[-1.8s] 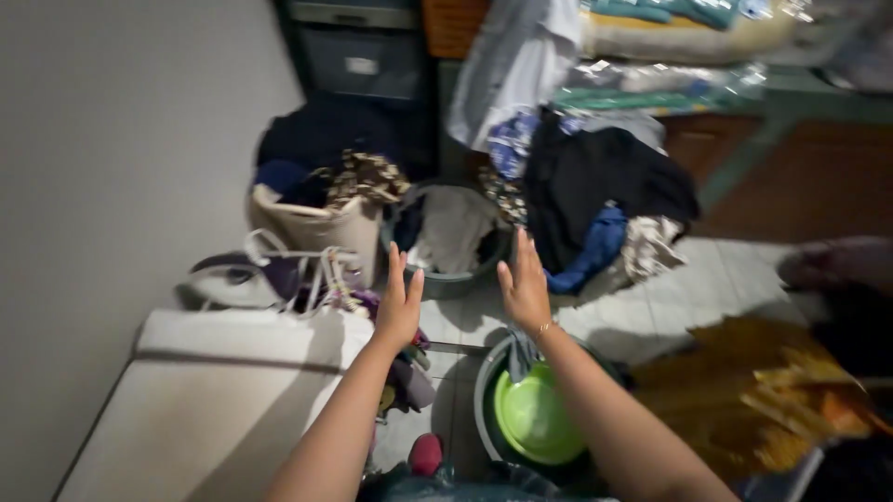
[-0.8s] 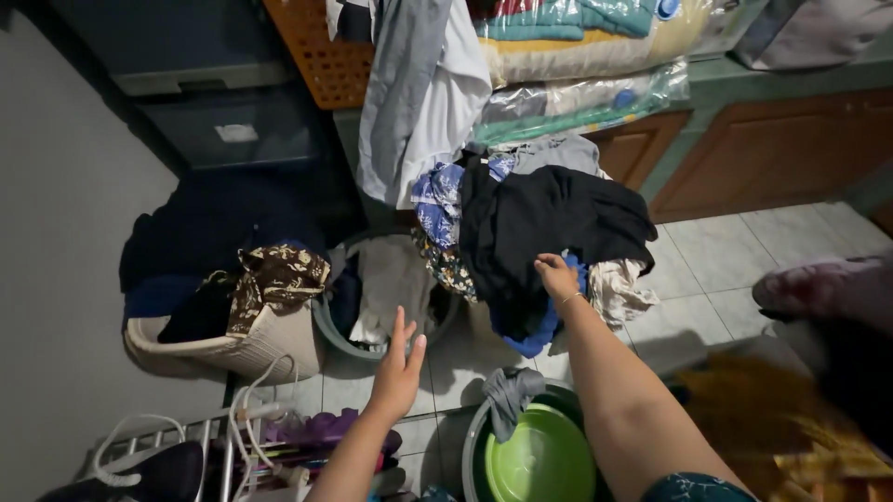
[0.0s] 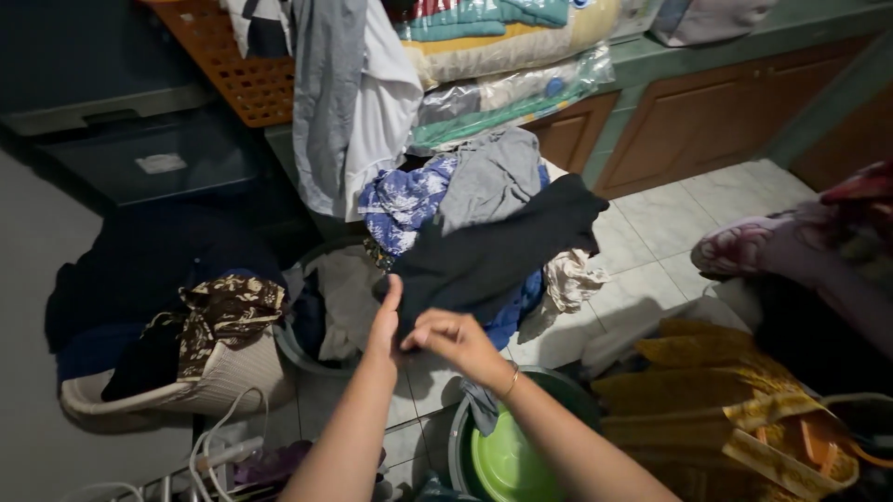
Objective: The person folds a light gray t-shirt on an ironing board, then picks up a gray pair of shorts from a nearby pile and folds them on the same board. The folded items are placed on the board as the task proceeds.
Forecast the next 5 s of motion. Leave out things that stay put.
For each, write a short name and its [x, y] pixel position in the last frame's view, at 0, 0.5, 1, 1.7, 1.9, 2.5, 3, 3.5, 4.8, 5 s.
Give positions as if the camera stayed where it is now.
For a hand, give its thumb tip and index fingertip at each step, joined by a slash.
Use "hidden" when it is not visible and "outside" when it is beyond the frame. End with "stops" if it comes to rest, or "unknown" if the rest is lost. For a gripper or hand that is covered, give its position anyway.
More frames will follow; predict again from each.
black garment: [491, 254] [503, 300] [607, 307] [552, 403] [510, 428] [510, 428] [510, 428] [510, 428] hidden hidden
light gray long-sleeved shirt: [491, 179] [491, 179] [491, 179] [491, 179] [491, 179] [483, 177] [430, 214] [1, 472] outside outside
left hand: [399, 285]/[431, 295] [482, 319]/[496, 309] [432, 302]/[447, 290] [389, 311]/[403, 301] [376, 320]/[389, 309] [378, 317]/[386, 307] [417, 243]/[425, 221] outside outside outside
right hand: [422, 333]/[415, 341] [534, 274]/[505, 271] [658, 327]/[644, 289] [551, 358]/[553, 342] [524, 285]/[529, 265] [495, 197]/[503, 178] [397, 339]/[372, 315] [314, 428]/[311, 404] outside outside

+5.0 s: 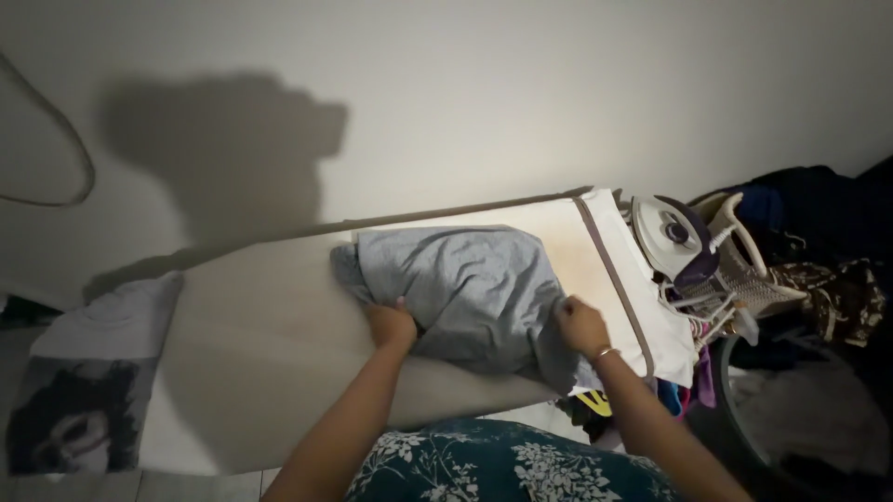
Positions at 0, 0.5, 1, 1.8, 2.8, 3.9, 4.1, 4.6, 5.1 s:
light gray long-sleeved shirt: [463, 296] [485, 282] [475, 281] [464, 291] [394, 282] [383, 314] [379, 309] [375, 301] [384, 303]
left hand: [404, 301]/[382, 307] [364, 260]/[369, 261] [392, 254]/[395, 247] [373, 302]/[368, 305] [320, 302]/[295, 280] [368, 301]/[378, 305] [373, 303]/[376, 304] [381, 307]/[370, 308] [400, 315]/[405, 303]
right hand: [559, 306]/[565, 309] [591, 231]/[606, 223] [461, 330]/[460, 329] [496, 358]/[488, 342] [443, 206]/[426, 210] [412, 230]/[402, 236] [416, 227]/[407, 237] [431, 225]/[420, 231] [442, 245]/[420, 251]

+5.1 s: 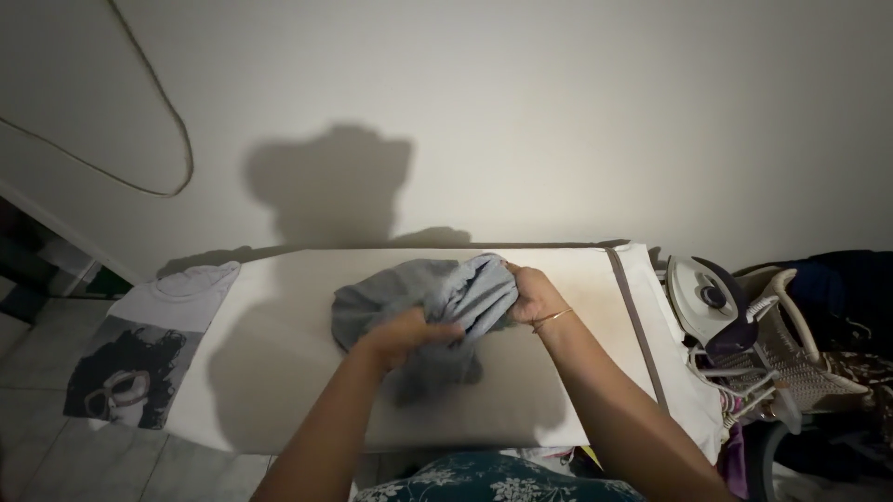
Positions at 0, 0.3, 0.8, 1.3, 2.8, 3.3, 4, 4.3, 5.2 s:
left hand: [450, 318]/[455, 310] [436, 293]/[455, 292] [445, 292]/[453, 288] [422, 285]/[444, 286] [452, 295]/[459, 284] [420, 275]/[443, 267] [472, 312]/[470, 293] [454, 290]/[475, 284] [420, 277]/[460, 281]
right hand: [497, 263]/[475, 265] [494, 263]/[479, 266] [508, 252]/[501, 259] [487, 288]/[472, 290] [472, 279]/[485, 270] [476, 315]/[480, 294] [511, 269]/[498, 276] [515, 282]/[498, 282] [507, 282]/[507, 275]

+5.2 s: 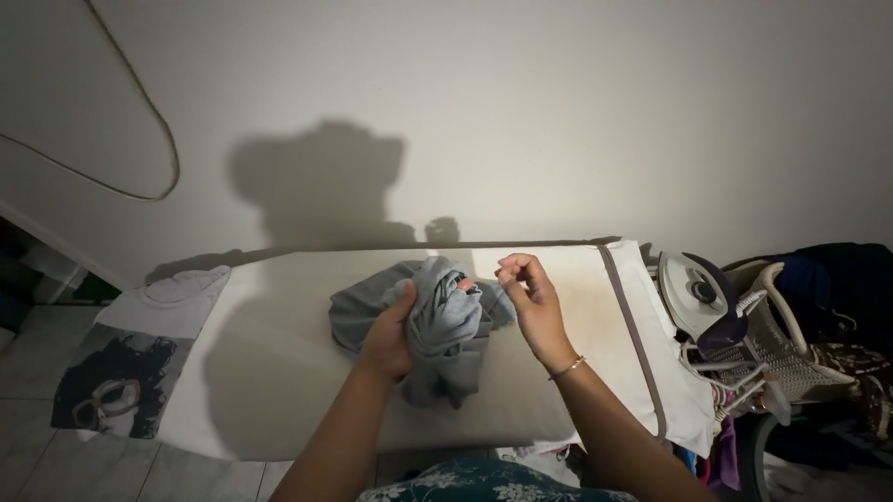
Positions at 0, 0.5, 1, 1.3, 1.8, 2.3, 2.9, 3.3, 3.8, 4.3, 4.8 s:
light gray long-sleeved shirt: [435, 321] [427, 321] [429, 315] [433, 279] [450, 320] [481, 290] [449, 298] [453, 297] [479, 285] [494, 292] [504, 303]
left hand: [407, 280]/[448, 282] [393, 265]/[430, 268] [400, 270]/[425, 278] [340, 260]/[347, 259] [434, 275]/[439, 261] [396, 323]/[385, 302] [404, 177]/[420, 174] [371, 180]/[398, 162] [402, 259]/[406, 248] [436, 295]/[454, 298] [461, 330]/[461, 330]
right hand: [495, 282]/[495, 274] [500, 272]/[500, 277] [496, 253]/[486, 261] [706, 167]/[691, 163] [498, 277]/[511, 243] [544, 208]/[550, 213] [502, 233]/[496, 235] [487, 266]/[486, 271] [531, 244]/[529, 254] [526, 285]/[521, 290] [535, 295]/[513, 292]

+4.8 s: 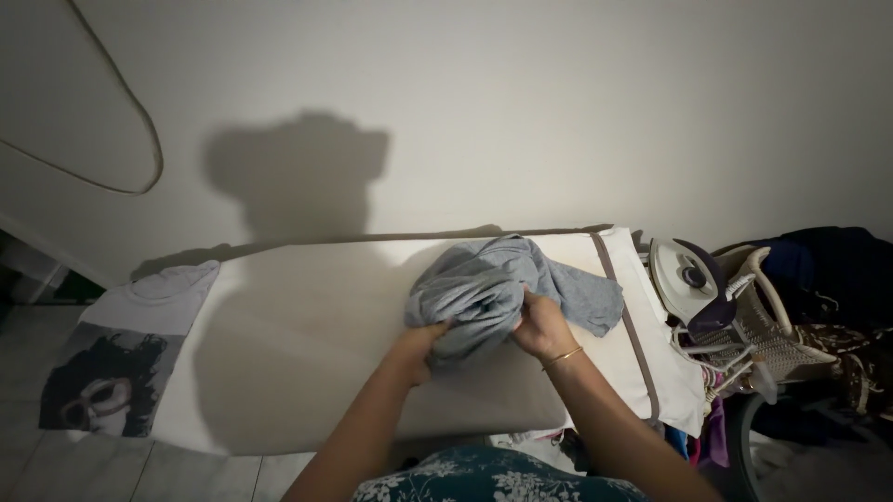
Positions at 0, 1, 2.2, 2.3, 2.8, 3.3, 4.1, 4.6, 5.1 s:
light gray long-sleeved shirt: [491, 293] [488, 288] [463, 300] [455, 299] [459, 288] [472, 308] [478, 303] [485, 299] [479, 309]
left hand: [450, 322]/[449, 321] [447, 304]/[445, 286] [402, 268]/[422, 263] [396, 266]/[417, 260] [349, 253]/[373, 248] [411, 270]/[435, 267] [418, 290]/[441, 290] [429, 310]/[451, 305] [429, 305]/[456, 302]
right hand: [521, 284]/[499, 281] [517, 304]/[511, 265] [488, 294]/[485, 273] [497, 302]/[486, 281] [598, 272]/[599, 267] [520, 279]/[514, 270] [478, 292]/[462, 293] [468, 296]/[464, 308] [491, 292]/[480, 289]

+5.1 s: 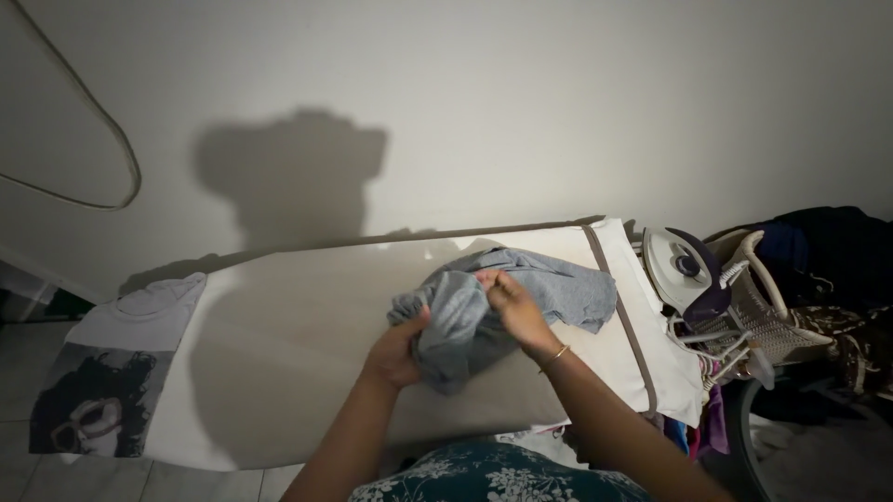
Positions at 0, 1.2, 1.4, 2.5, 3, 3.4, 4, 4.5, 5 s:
light gray long-sleeved shirt: [477, 310] [492, 294] [486, 299] [500, 174] [475, 190] [457, 184] [449, 242] [404, 195] [426, 181]
left hand: [426, 307]/[453, 304] [385, 288]/[390, 286] [399, 301]/[404, 299] [349, 157]/[333, 160] [262, 126]/[272, 104] [232, 135]/[223, 103] [245, 138]/[247, 156] [181, 32]/[179, 24] outside
right hand: [489, 292]/[478, 289] [661, 252]/[679, 243] [516, 296]/[512, 286] outside outside outside [572, 138]/[575, 138] [637, 26]/[638, 26] outside/[684, 11]

